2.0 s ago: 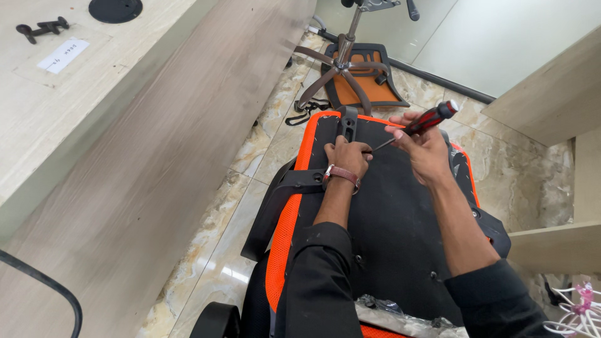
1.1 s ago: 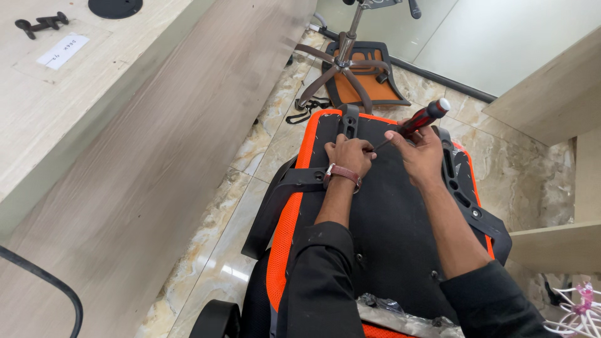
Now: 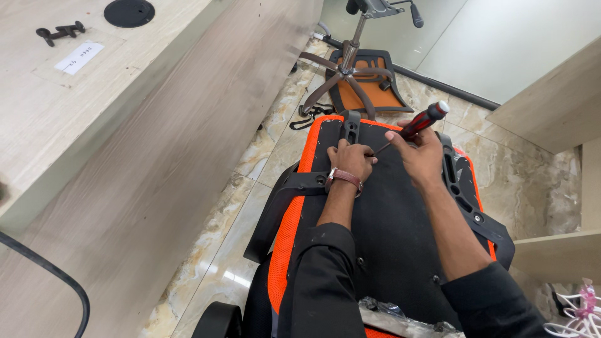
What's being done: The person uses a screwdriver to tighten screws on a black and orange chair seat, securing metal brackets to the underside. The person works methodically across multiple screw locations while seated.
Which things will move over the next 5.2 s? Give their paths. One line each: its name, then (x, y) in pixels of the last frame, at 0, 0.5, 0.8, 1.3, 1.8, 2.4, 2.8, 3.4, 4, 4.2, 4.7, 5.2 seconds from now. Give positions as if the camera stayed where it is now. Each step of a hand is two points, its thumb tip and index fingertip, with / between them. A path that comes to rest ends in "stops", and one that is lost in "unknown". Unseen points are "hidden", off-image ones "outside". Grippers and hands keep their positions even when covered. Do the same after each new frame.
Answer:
red and black screwdriver: (418, 124) (416, 123) (417, 121) (419, 125) (421, 125) (420, 128) (420, 127) (414, 128) (418, 124) (414, 121) (418, 121) (410, 114)

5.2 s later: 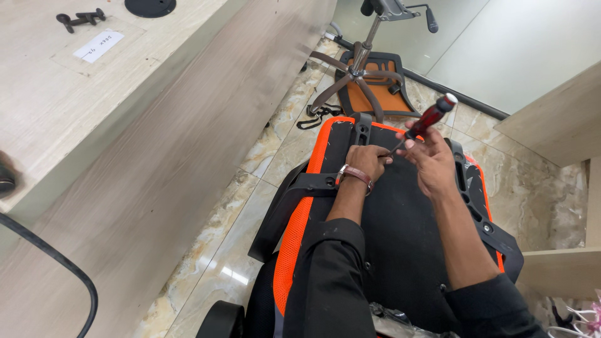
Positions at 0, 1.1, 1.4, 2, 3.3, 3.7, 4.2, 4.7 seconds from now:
red and black screwdriver: (424, 122) (429, 131) (438, 145) (443, 146) (459, 177) (455, 176) (450, 185) (446, 189)
black and orange chair seat with armrests: (394, 230) (393, 230) (394, 231) (399, 228) (397, 245) (395, 241) stops
left hand: (392, 157)/(390, 155) (392, 159)/(390, 157) (393, 163)/(390, 161) (374, 165)/(371, 156) (393, 182)/(397, 170) (394, 191)/(409, 167) (411, 172)/(409, 170) (412, 177)/(412, 168)
right hand: (408, 143)/(415, 125) (417, 145)/(427, 127) (414, 152)/(424, 141) (421, 150)/(429, 140) (434, 178)/(446, 164) (429, 178)/(441, 165) (432, 190)/(457, 163) (429, 201)/(455, 169)

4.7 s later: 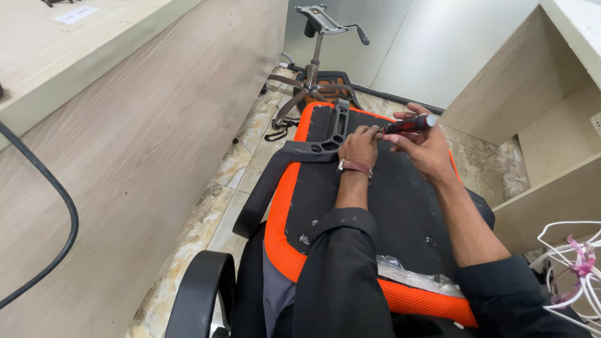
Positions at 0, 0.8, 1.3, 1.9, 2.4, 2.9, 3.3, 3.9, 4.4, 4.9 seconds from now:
red and black screwdriver: (407, 125) (413, 127) (411, 119) (408, 116) (408, 117) (405, 118) (408, 117) (410, 115) (418, 111) (413, 114)
left hand: (379, 134)/(377, 129) (365, 153)/(357, 124) (365, 154)/(365, 126) (362, 155)/(364, 126) (367, 160)/(366, 126) (366, 163)/(367, 124) (368, 163)/(368, 125) (343, 147)/(334, 141) (347, 144)/(332, 138) (373, 155)/(368, 123)
right hand: (395, 138)/(411, 107) (416, 122)/(437, 112) (417, 118)/(432, 95) (412, 115)/(425, 101) (409, 119)/(427, 99) (406, 120)/(425, 98) (411, 122)/(422, 104) (411, 117)/(420, 102) (418, 112)/(428, 101) (409, 113)/(419, 104)

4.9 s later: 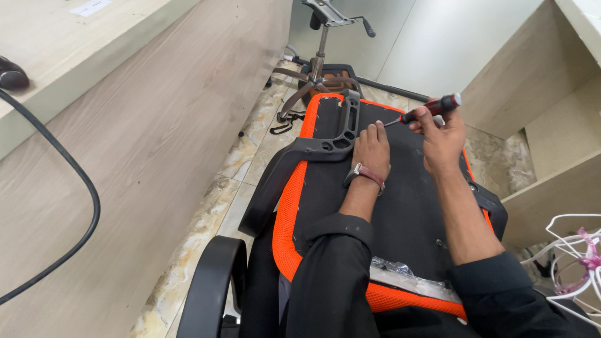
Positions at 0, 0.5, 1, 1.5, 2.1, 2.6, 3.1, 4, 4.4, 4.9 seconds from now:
red and black screwdriver: (424, 111) (423, 111) (418, 114) (419, 114) (419, 111) (418, 114) (417, 115) (418, 112) (419, 116) (415, 124)
left hand: (381, 152)/(378, 119) (376, 156)/(369, 123) (367, 154)/(373, 124) (369, 156)/(372, 124) (368, 155)/(371, 125) (373, 134)/(370, 129) (368, 150)/(372, 126) (367, 155)/(372, 124) (366, 152)/(371, 124) (376, 130)/(373, 127)
right hand: (420, 109)/(430, 100) (413, 107)/(422, 98) (406, 112)/(411, 109) (402, 114)/(411, 106) (416, 120)/(430, 98) (408, 119)/(416, 104) (404, 119)/(411, 105) (411, 113)/(427, 103) (417, 114)/(442, 87) (413, 125)/(430, 108)

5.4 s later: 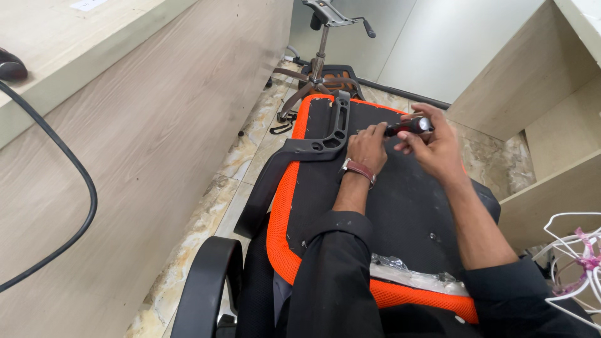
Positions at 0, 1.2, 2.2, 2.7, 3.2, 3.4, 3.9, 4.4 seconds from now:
left hand: (383, 139)/(386, 125) (382, 139)/(375, 123) (381, 133)/(382, 130) (375, 134)/(371, 125) (370, 136)/(369, 125) (369, 137)/(368, 122) (376, 132)/(374, 122) (373, 130)/(373, 125)
right hand: (404, 134)/(414, 106) (413, 121)/(429, 89) (406, 132)/(412, 108) (422, 120)/(433, 103) (422, 109)/(434, 92) (421, 115)/(432, 95) (411, 123)/(419, 105) (408, 131)/(414, 108)

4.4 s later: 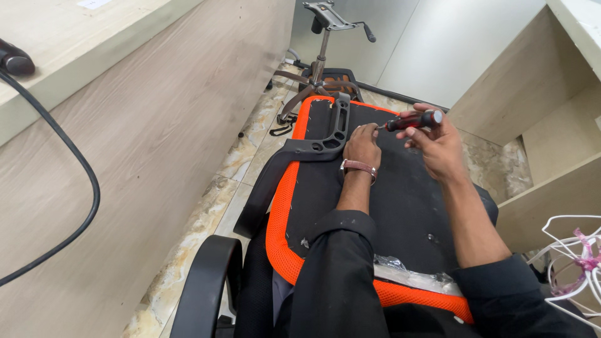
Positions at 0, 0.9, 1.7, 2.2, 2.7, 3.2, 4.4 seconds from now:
right hand: (410, 131)/(416, 109) (404, 128)/(414, 108) (401, 123)/(409, 111) (395, 131)/(405, 119) (396, 126)/(404, 119) (400, 117)/(405, 116) (402, 133)/(409, 112)

